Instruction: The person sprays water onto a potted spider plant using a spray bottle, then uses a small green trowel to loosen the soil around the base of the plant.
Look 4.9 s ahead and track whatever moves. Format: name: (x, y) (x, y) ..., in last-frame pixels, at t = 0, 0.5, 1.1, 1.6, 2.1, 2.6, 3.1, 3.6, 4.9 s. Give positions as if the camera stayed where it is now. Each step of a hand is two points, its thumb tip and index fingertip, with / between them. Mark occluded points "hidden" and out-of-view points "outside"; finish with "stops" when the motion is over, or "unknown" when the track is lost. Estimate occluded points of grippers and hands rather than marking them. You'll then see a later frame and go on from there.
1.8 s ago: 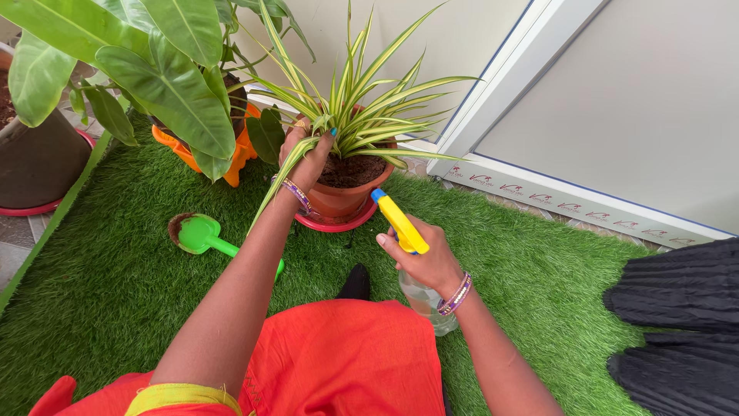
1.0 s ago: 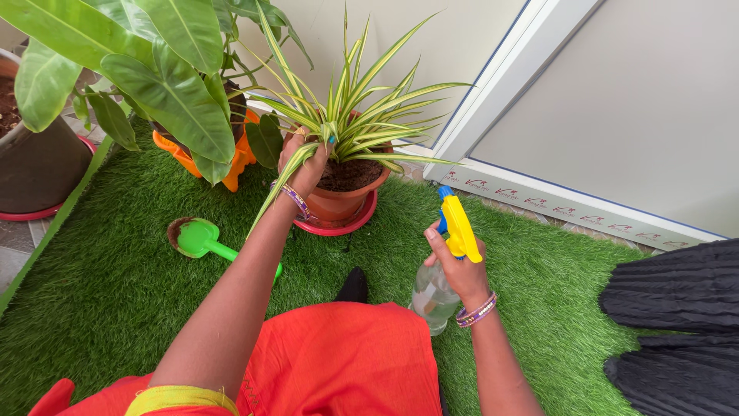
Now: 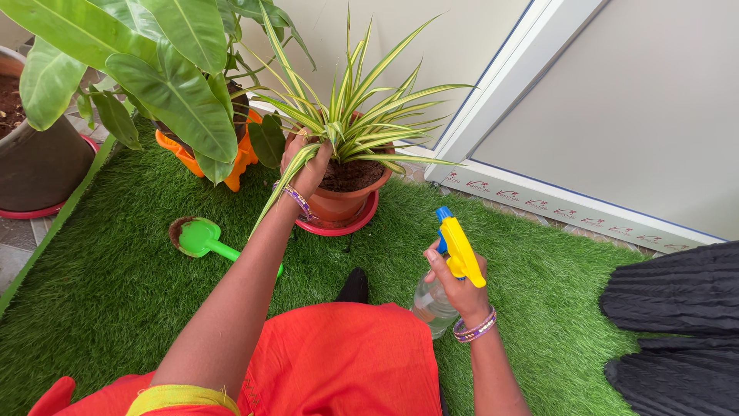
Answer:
clear spray bottle with yellow and blue trigger head: (448, 275) (442, 277) (445, 272) (436, 258) (438, 258) (432, 260) (424, 258) (422, 260) (413, 262)
right hand: (429, 256)/(432, 247) (423, 264)/(424, 252) (428, 254)/(427, 238) (419, 239)/(419, 225) (421, 238)/(420, 225) (413, 241)/(413, 228) (403, 240)/(405, 231) (399, 242)/(402, 234) (389, 245)/(394, 234)

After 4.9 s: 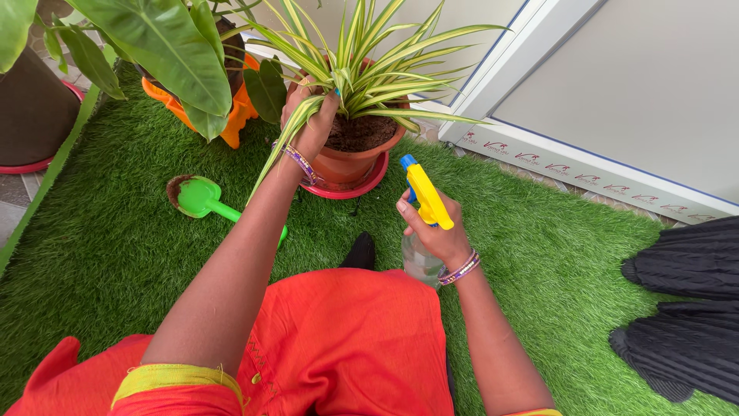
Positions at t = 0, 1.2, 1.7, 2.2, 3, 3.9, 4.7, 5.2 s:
clear spray bottle with yellow and blue trigger head: (425, 226) (412, 227) (419, 227) (428, 223) (442, 222) (449, 219) (438, 222) (431, 219)
right hand: (400, 208)/(405, 196) (385, 209)/(390, 198) (393, 210)/(399, 200) (405, 200)/(412, 193) (424, 192)/(430, 186) (434, 188)/(439, 183) (419, 195)/(424, 188) (407, 198)/(413, 191)

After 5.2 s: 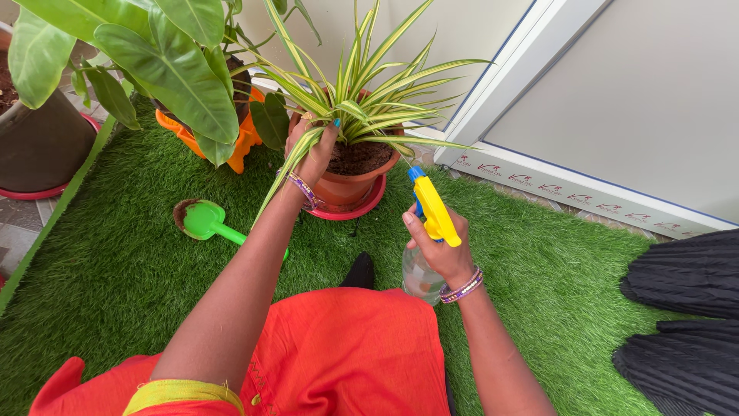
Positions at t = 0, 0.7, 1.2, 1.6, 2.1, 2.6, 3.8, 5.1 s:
clear spray bottle with yellow and blue trigger head: (428, 239) (422, 245) (422, 244) (423, 245) (430, 246) (431, 247) (432, 247) (398, 214)
right hand: (406, 219)/(411, 212) (397, 229)/(400, 220) (395, 229)/(399, 219) (398, 230)/(401, 218) (408, 221)/(414, 218) (409, 221)/(416, 217) (411, 220)/(418, 213) (368, 187)/(375, 181)

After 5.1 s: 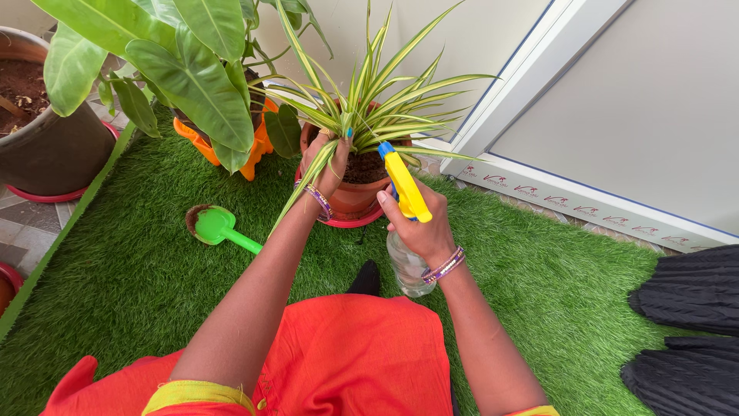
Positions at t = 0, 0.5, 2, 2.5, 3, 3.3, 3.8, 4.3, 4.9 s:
clear spray bottle with yellow and blue trigger head: (409, 224) (408, 241) (428, 250) (430, 251) (430, 253) (430, 252) (435, 247) (437, 238) (438, 237)
right hand: (380, 197)/(387, 191) (377, 218)/(383, 213) (406, 223)/(413, 215) (409, 220)/(416, 219) (406, 222)/(413, 221) (407, 223)/(415, 220) (417, 212)/(423, 212) (417, 206)/(424, 205) (422, 209)/(428, 202)

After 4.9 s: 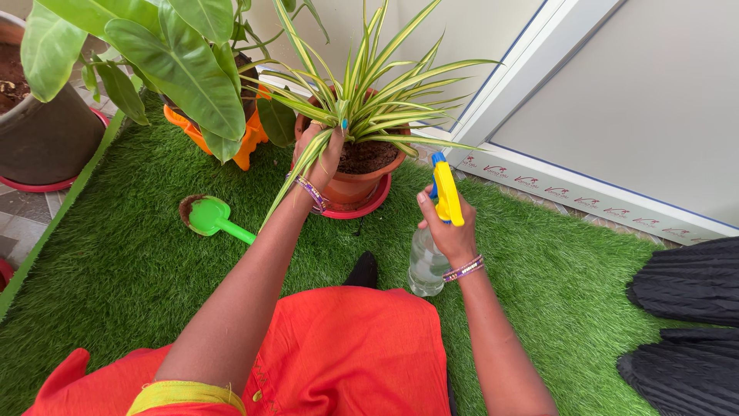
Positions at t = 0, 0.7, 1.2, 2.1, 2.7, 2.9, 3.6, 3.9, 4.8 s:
clear spray bottle with yellow and blue trigger head: (436, 226) (424, 235) (420, 238) (442, 236) (443, 235) (434, 244) (415, 215) (405, 216) (401, 226)
left hand: (342, 121)/(342, 114) (341, 121)/(339, 114) (340, 120)/(337, 116) (341, 115)/(335, 106) (333, 122)/(328, 122) (335, 121)/(330, 118) (344, 124)/(345, 116) (353, 127)/(341, 120) (349, 136)/(340, 119)
right hand: (420, 198)/(427, 191) (403, 210)/(409, 203) (398, 214)/(403, 208) (420, 211)/(426, 200) (411, 202)/(423, 195) (401, 211)/(411, 188) (388, 186)/(396, 182) (382, 195)/(390, 189) (382, 212)/(387, 204)

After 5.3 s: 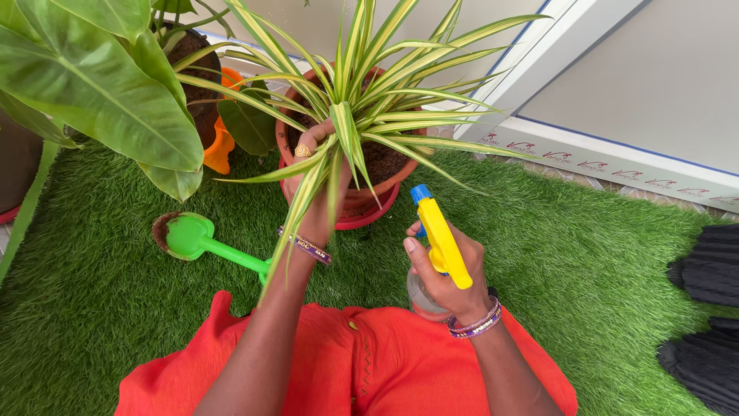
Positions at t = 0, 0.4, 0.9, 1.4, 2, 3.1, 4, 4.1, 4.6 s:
clear spray bottle with yellow and blue trigger head: (435, 261) (432, 262) (429, 264) (421, 271) (436, 272) (446, 264) (456, 261) (452, 261) (429, 279)
right hand: (408, 243)/(414, 227) (405, 248)/(413, 228) (401, 252)/(408, 234) (393, 261)/(398, 240) (414, 262)/(418, 241) (432, 249)/(438, 226) (443, 243)/(447, 226) (436, 245)/(442, 224) (406, 269)/(408, 248)

